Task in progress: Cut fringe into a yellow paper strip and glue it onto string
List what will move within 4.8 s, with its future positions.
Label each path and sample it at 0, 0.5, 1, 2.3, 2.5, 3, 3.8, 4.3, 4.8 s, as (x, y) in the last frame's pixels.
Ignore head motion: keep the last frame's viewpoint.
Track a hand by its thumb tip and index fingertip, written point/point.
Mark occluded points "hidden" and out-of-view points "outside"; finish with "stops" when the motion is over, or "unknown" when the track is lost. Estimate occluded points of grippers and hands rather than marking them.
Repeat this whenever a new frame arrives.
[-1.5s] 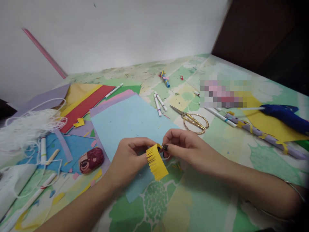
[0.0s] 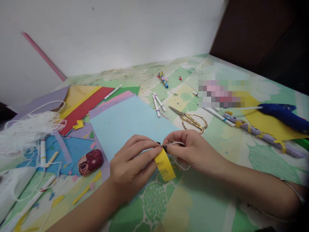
yellow fringed paper strip: (164, 164) (167, 159) (156, 157) (156, 139) (158, 137) (166, 148) (153, 134) (159, 150) (159, 163)
left hand: (157, 155)/(169, 153) (158, 153)/(164, 150) (160, 148)/(159, 147) (160, 145)/(165, 148) (160, 144)/(165, 145) (158, 146)/(163, 144) (160, 144)/(162, 150) (164, 153)/(161, 147) (154, 141)/(160, 148)
right hand: (166, 151)/(165, 151) (165, 149)/(164, 151) (168, 148)/(165, 151) (165, 148)/(162, 145) (164, 146)/(162, 144) (165, 149)/(163, 145) (164, 148)/(162, 144) (166, 149)/(164, 148) (165, 149)/(162, 151)

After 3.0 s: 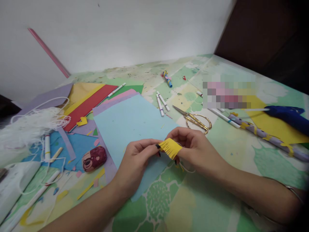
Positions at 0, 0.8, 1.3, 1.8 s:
yellow fringed paper strip: (170, 148) (158, 133) (164, 150) (164, 162)
left hand: (163, 146)/(168, 144) (165, 143)/(167, 149) (169, 152)/(166, 146) (159, 141)/(165, 148)

